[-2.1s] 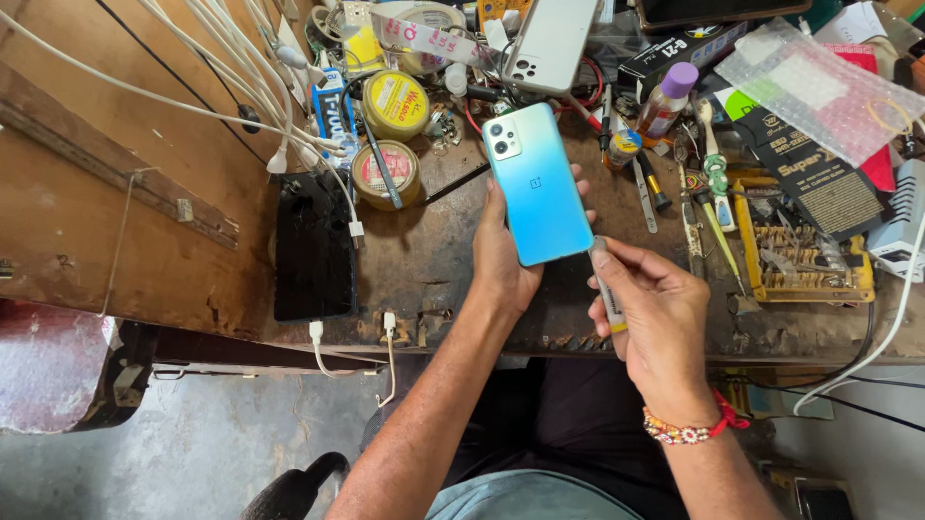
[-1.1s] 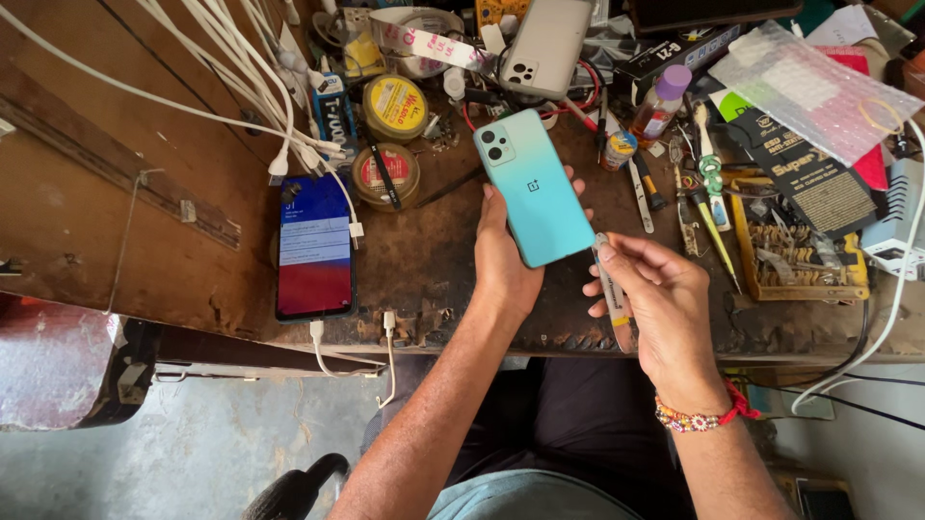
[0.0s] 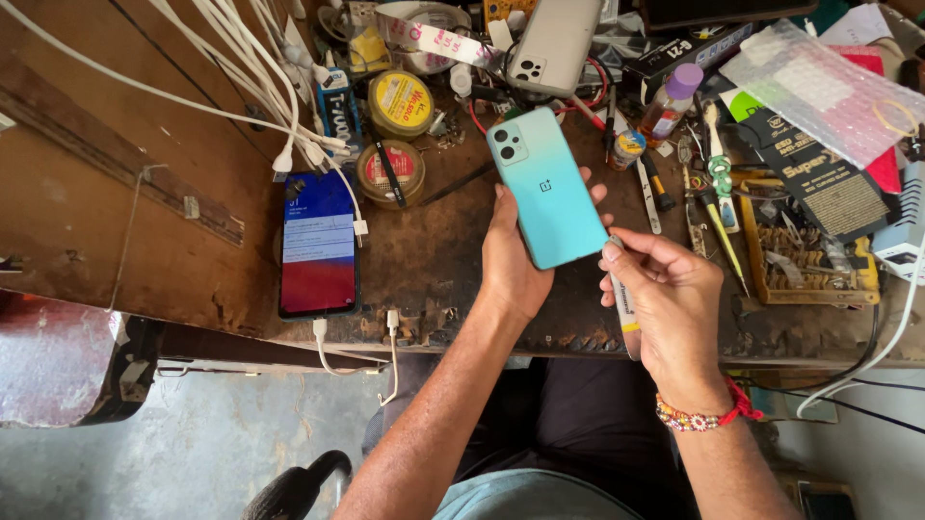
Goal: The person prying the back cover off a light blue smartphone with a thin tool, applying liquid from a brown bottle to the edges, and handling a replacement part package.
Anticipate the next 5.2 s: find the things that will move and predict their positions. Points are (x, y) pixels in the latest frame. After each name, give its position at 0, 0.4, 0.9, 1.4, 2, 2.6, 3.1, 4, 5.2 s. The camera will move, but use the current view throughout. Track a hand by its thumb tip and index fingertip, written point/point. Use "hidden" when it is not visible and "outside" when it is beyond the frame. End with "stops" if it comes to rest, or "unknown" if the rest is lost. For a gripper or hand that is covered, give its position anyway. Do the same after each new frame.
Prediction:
light blue smartphone: (546, 188) (540, 192) (556, 214) (553, 215) (550, 206) (557, 197) (553, 197) (554, 194) (550, 187)
white and yellow utility knife: (624, 303) (623, 303) (665, 309) (669, 297) (662, 290) (663, 264) (653, 267) (651, 263) (653, 257)
left hand: (494, 183)/(561, 160) (493, 193)/(548, 163) (523, 211)/(545, 205) (552, 234)/(538, 214) (547, 291)/(618, 206) (577, 275)/(616, 197) (582, 271)/(616, 188) (578, 271)/(620, 182) (574, 257)/(626, 189)
right hand: (610, 251)/(609, 233) (608, 255)/(605, 233) (634, 267)/(624, 254) (632, 254)/(620, 242) (627, 247)/(626, 226) (636, 220)/(638, 212) (632, 218)/(635, 213) (631, 219)/(633, 215) (631, 217)/(635, 206)

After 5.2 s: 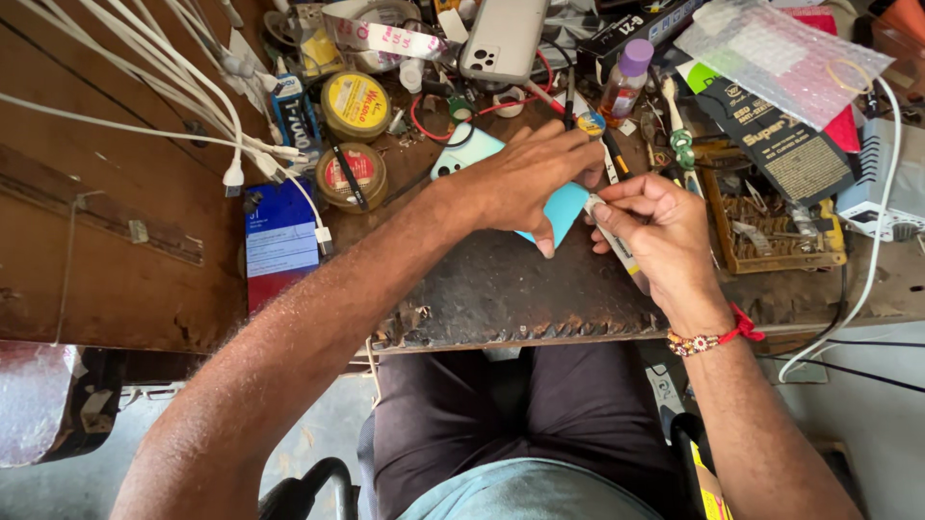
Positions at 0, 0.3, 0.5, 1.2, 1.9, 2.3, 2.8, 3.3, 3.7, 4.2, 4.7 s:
white and yellow utility knife: (619, 248) (618, 249) (616, 248) (637, 226) (660, 202) stops
right hand: (596, 208)/(599, 196) (596, 207)/(599, 197) (593, 206)/(596, 196) (641, 155)/(650, 136) (561, 191)/(582, 185) (566, 192)/(587, 188) (565, 192)/(590, 186) (563, 197)/(589, 195) (558, 192)/(587, 194) stops

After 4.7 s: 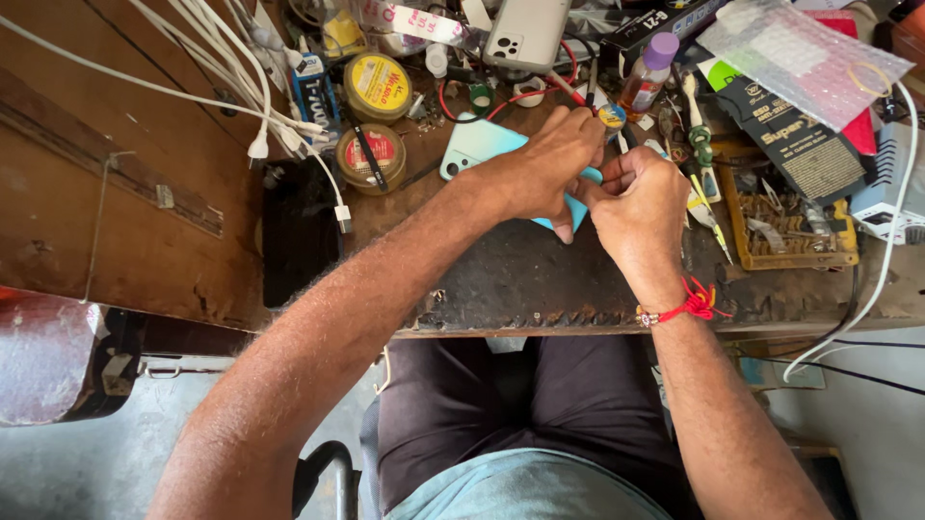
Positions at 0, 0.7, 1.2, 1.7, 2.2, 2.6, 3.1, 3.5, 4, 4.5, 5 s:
light blue smartphone: (520, 175) (522, 183) (517, 189) (502, 199) (510, 170) (514, 174) (508, 173) (503, 173) (515, 178) (516, 162) (518, 164)
left hand: (561, 236)/(592, 161) (583, 181)/(546, 101) (482, 209)/(474, 204) (482, 197)/(482, 192) (467, 189)/(514, 151) (476, 182)/(520, 155) (456, 168)/(519, 151) (446, 166)/(518, 152) (462, 164)/(540, 164) (471, 145)/(538, 141) (475, 145)/(537, 141)
right hand: (573, 180)/(605, 181) (591, 186)/(606, 192) (586, 196)/(606, 204) (580, 223)/(600, 231) (591, 226)/(604, 245) (592, 224)/(602, 240) (608, 223)/(582, 234) (616, 224)/(610, 206) (576, 244)/(562, 219) (577, 228)/(558, 202) (573, 229)/(562, 202)

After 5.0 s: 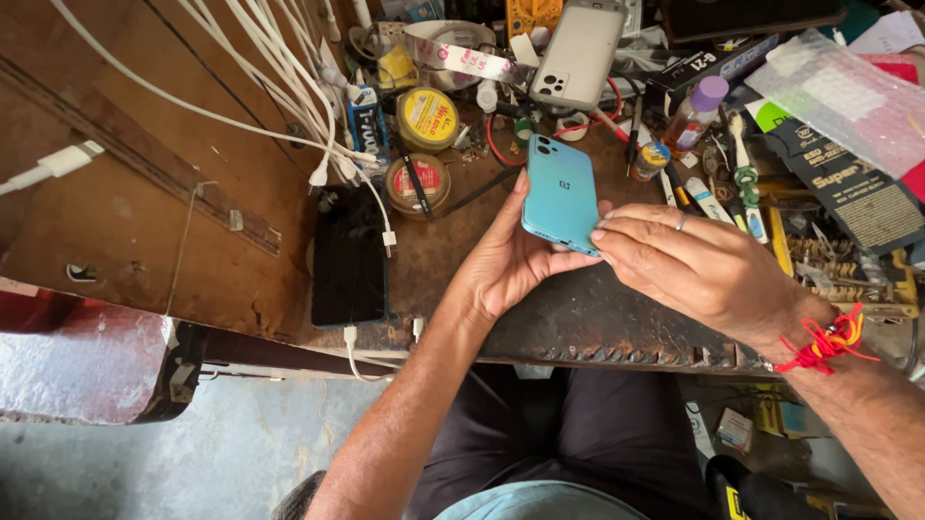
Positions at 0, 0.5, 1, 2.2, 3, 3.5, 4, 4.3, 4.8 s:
light blue smartphone: (561, 195) (568, 196) (563, 199) (551, 194) (579, 205) (579, 188) (585, 195) (584, 182) (584, 182)
black Super X screen protector sheet: (847, 186) (847, 186) (847, 186) (847, 186) (847, 186) (847, 186) (847, 186) (847, 186) (878, 195)
left hand: (520, 175)/(578, 173) (532, 180)/(582, 180) (531, 185)/(576, 183) (514, 186)/(560, 174) (531, 187)/(565, 193) (550, 168)/(558, 180) (560, 188)/(527, 169) (599, 211)/(608, 174) (615, 197)/(628, 177)
right hand: (614, 262)/(605, 235) (615, 276)/(603, 244) (613, 268)/(605, 239) (634, 258)/(623, 246) (573, 261)/(623, 223) (563, 245)/(636, 185) (657, 227)/(683, 217) (808, 207)/(886, 172) (894, 199)/(907, 191)

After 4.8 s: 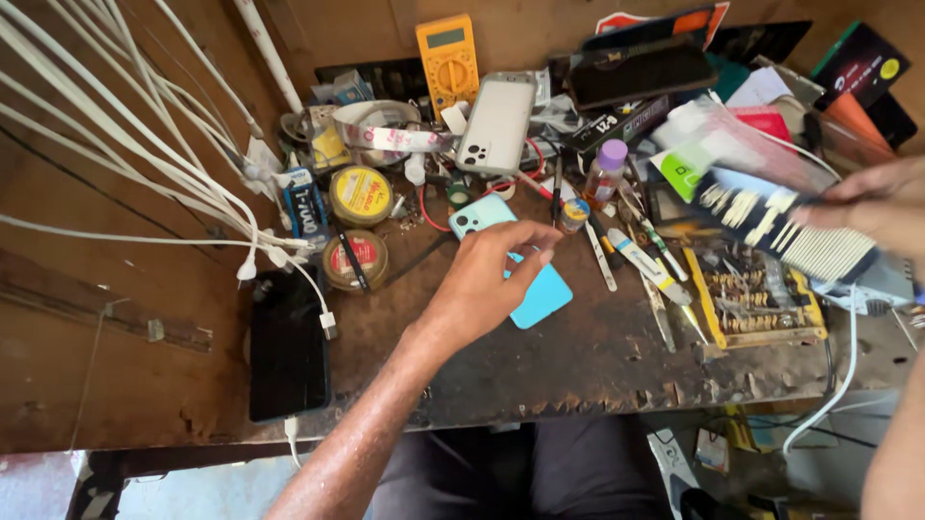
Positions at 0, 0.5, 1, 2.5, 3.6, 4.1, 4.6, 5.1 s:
black Super X screen protector sheet: (788, 225) (695, 290) (624, 252) (605, 267) (652, 252) (642, 251) (655, 258) (659, 240)
left hand: (547, 256)/(556, 236) (633, 287)/(640, 212) (586, 282)/(592, 277) (561, 216)/(554, 197) (567, 271)/(570, 271) (503, 261)/(483, 243) (513, 245)/(494, 237) (499, 237)/(526, 222)
right hand: (805, 225)/(816, 215) (715, 262)/(721, 247) (602, 298)/(592, 287) (614, 339)/(616, 333) (638, 262)/(618, 250) (583, 271)/(588, 252) (594, 260)/(607, 237) (616, 274)/(623, 260)

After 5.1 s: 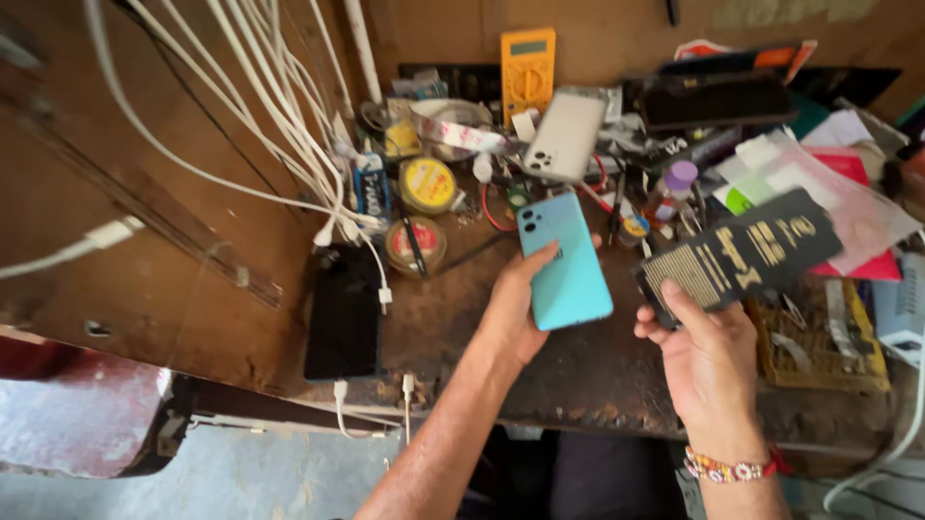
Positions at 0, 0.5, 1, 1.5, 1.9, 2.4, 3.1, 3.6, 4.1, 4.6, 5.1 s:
black Super X screen protector sheet: (740, 257) (730, 263) (732, 255) (726, 258) (703, 263) (703, 280) (718, 251) (713, 245) (695, 254) (704, 300) (707, 304)
left hand: (555, 241)/(583, 230) (513, 230)/(580, 220) (510, 233)/(577, 221) (513, 232)/(580, 224) (512, 232)/(578, 223) (506, 229)/(569, 216) (513, 232)/(579, 221) (515, 230)/(584, 224) (511, 232)/(578, 226) (506, 233)/(571, 221) (500, 237)/(561, 222)
right hand: (672, 291)/(681, 279) (652, 299)/(657, 291) (638, 304)/(638, 299) (634, 306)/(635, 299) (635, 316)/(634, 307) (641, 319)/(647, 309) (629, 304)/(630, 296) (624, 307)/(625, 296) (621, 316)/(623, 305) (617, 322)/(618, 317) (610, 318)/(611, 316)

